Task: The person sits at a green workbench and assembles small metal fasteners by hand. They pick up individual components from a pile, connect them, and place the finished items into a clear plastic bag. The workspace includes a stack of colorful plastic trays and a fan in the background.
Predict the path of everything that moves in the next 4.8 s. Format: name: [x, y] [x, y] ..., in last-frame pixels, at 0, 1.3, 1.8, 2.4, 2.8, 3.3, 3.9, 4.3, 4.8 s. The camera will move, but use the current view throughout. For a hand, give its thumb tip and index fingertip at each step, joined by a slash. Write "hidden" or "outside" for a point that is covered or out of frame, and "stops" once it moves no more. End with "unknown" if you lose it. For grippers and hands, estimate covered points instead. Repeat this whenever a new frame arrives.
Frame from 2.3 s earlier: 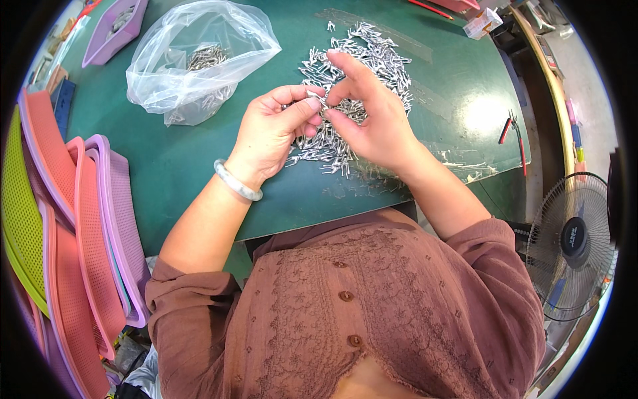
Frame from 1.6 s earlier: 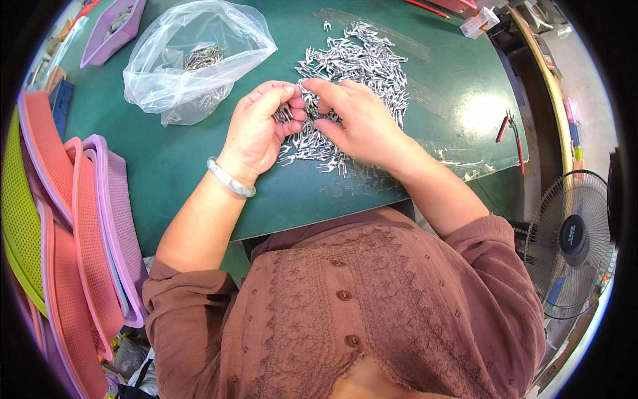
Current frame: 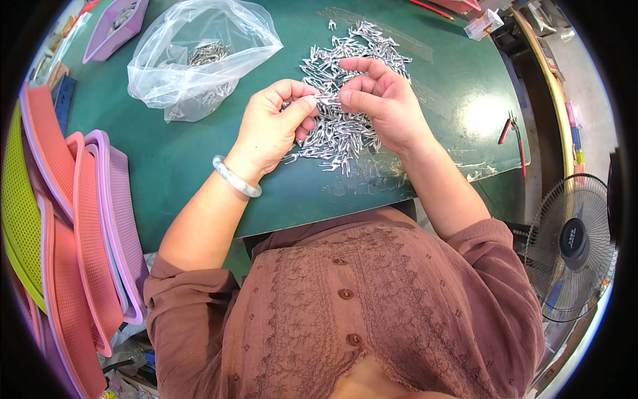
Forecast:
handful of small metal fasteners: [286, 107] [290, 110] [288, 110] [287, 108] [298, 124] [299, 118] [281, 102] [293, 117] [297, 121]
left hand: [315, 98]/[319, 97] [326, 108]/[324, 101] [322, 103]/[321, 99] [318, 99]/[322, 95] [315, 99]/[324, 87] [309, 98]/[324, 85] [278, 79]/[289, 79] [306, 95]/[313, 91] [312, 97]/[316, 95]
right hand: [345, 94]/[341, 65] [337, 101]/[335, 68] [335, 107]/[331, 72] [337, 104]/[338, 64] [346, 101]/[355, 53] [347, 101]/[362, 56] [336, 121]/[320, 86] [338, 112]/[334, 72] [336, 116]/[330, 78]

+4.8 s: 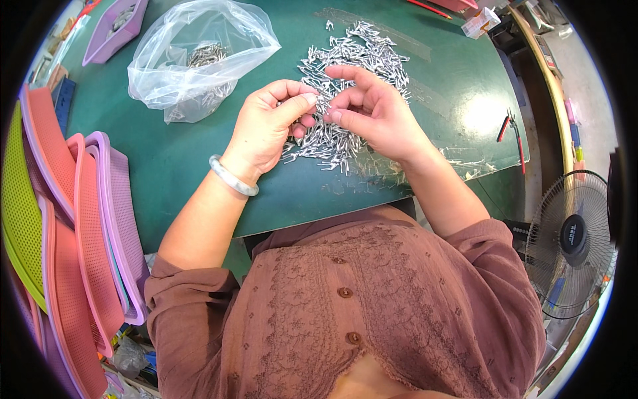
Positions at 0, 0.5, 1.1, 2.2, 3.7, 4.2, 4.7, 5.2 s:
handful of small metal fasteners: [295, 121] [298, 117] [280, 107] [295, 120] [284, 109] [282, 111] [298, 128] [296, 124]
left hand: [310, 97]/[314, 95] [306, 91]/[321, 90] [284, 80]/[288, 84] [307, 92]/[319, 96] [284, 78]/[294, 88] [291, 83]/[296, 87] [314, 99]/[322, 111] [312, 98]/[316, 104]
right hand: [334, 115]/[328, 77] [339, 105]/[340, 62] [337, 116]/[323, 87] [340, 94]/[337, 63] [342, 108]/[328, 80] [334, 107]/[315, 83] [334, 87]/[330, 65] [336, 93]/[332, 65]

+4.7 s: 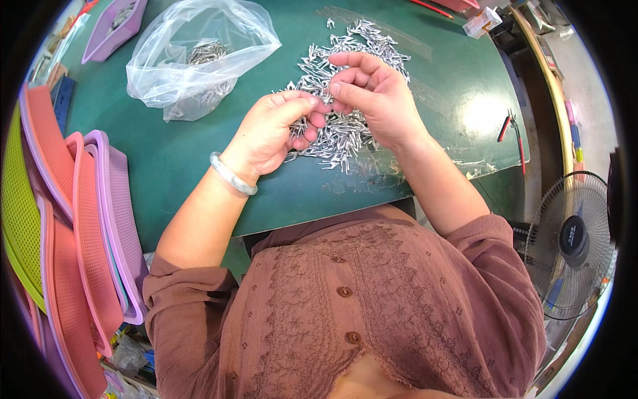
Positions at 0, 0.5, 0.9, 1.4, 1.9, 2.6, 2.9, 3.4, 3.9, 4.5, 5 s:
handful of small metal fasteners: [298, 127] [296, 123] [297, 124] [298, 120] [282, 114] [311, 150] [233, 57] hidden hidden hidden hidden
left hand: [314, 98]/[323, 110] [313, 97]/[316, 103] [312, 96]/[316, 102] [310, 95]/[312, 99] [297, 90]/[302, 90] [316, 103]/[336, 125] [253, 23]/[263, 22] [215, 37]/[214, 27] [278, 158]/[275, 127] [302, 126]/[303, 109] [324, 99]/[322, 83]
right hand: [335, 86]/[331, 64] [336, 91]/[333, 63] [344, 93]/[337, 65] [341, 92]/[334, 70] [337, 121]/[324, 93] [396, 194]/[388, 182] [498, 334]/[490, 370] [507, 318]/[505, 341] [497, 214]/[504, 214] [359, 100]/[345, 89] [347, 82]/[330, 59]

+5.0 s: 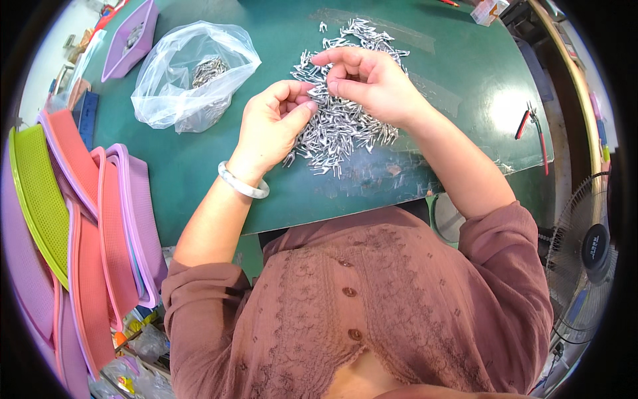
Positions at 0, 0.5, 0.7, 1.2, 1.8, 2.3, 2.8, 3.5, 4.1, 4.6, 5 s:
left hand: [313, 106]/[313, 90] [323, 95]/[326, 81] [311, 86]/[316, 80] [299, 96]/[311, 92] [317, 101]/[324, 93] [320, 101]/[324, 92] [317, 98]/[322, 93] [302, 95]/[312, 93] [323, 103]/[325, 102] [320, 105]/[318, 100] [319, 104]/[320, 95]
right hand: [333, 87]/[316, 66] [339, 83]/[328, 59] [344, 75]/[335, 53] [356, 89]/[338, 69] [345, 88]/[333, 63] [341, 93]/[328, 68] [342, 91]/[327, 68] [359, 80]/[342, 60] [342, 88]/[330, 64] stops

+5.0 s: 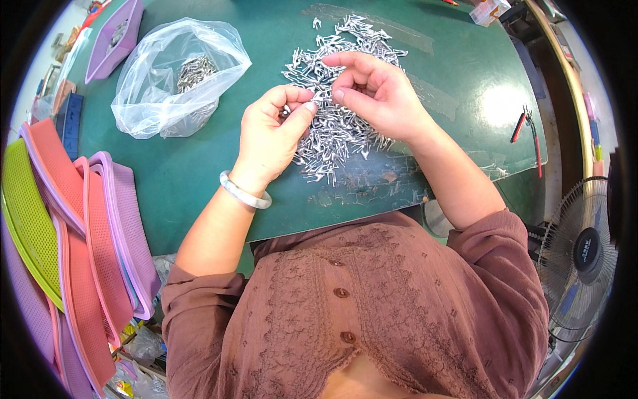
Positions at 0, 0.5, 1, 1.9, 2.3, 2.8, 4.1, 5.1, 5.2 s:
handful of small metal fasteners: [284, 113] [298, 121] [295, 120] [288, 118] [292, 131] hidden hidden [295, 126] [294, 128]
left hand: [313, 107]/[313, 98] [301, 103]/[314, 99] [302, 102]/[309, 90] [288, 93]/[298, 99] [308, 104]/[314, 102] [322, 112]/[322, 113] [312, 104]/[313, 106] [301, 105]/[306, 98] [304, 104]/[308, 99]
right hand: [338, 95]/[326, 67] [337, 92]/[326, 57] [340, 91]/[327, 61] [341, 105]/[324, 79] [347, 79]/[339, 54] [339, 82]/[327, 62] [336, 97]/[323, 66] [342, 104]/[319, 83] [344, 99]/[321, 75]

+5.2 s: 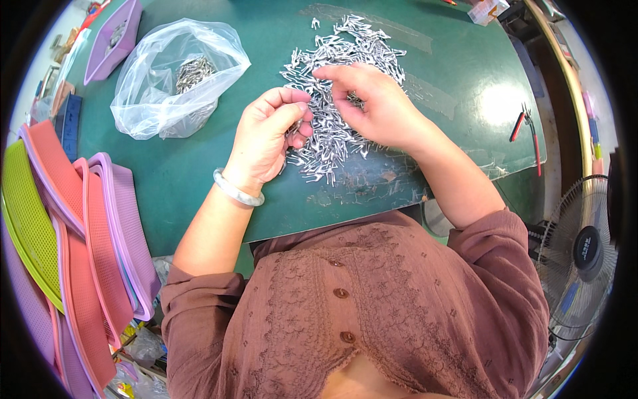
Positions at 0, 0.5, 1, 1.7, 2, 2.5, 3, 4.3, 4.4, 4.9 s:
handful of small metal fasteners: [293, 128] [295, 133] [283, 111] [294, 128] [291, 126] [295, 136] [297, 139] [295, 133] [294, 132] [290, 124]
small forked metal fastener: hidden [330, 97] [320, 101] [312, 107] hidden hidden hidden hidden hidden hidden
left hand: [302, 104]/[307, 99] [308, 104]/[311, 105] [308, 105]/[314, 98] [298, 103]/[311, 99] [296, 98]/[301, 103] [310, 109]/[317, 103] [314, 109]/[319, 112] [306, 104]/[312, 107] [302, 104]/[308, 106] [283, 101]/[293, 100]
right hand: [343, 99]/[319, 75] [338, 93]/[325, 59] [335, 104]/[319, 65] [338, 98]/[322, 63] [341, 110]/[314, 87] [337, 98]/[321, 68] [337, 88]/[327, 61] [345, 82]/[330, 57] [349, 84]/[333, 60] [358, 100]/[330, 78]

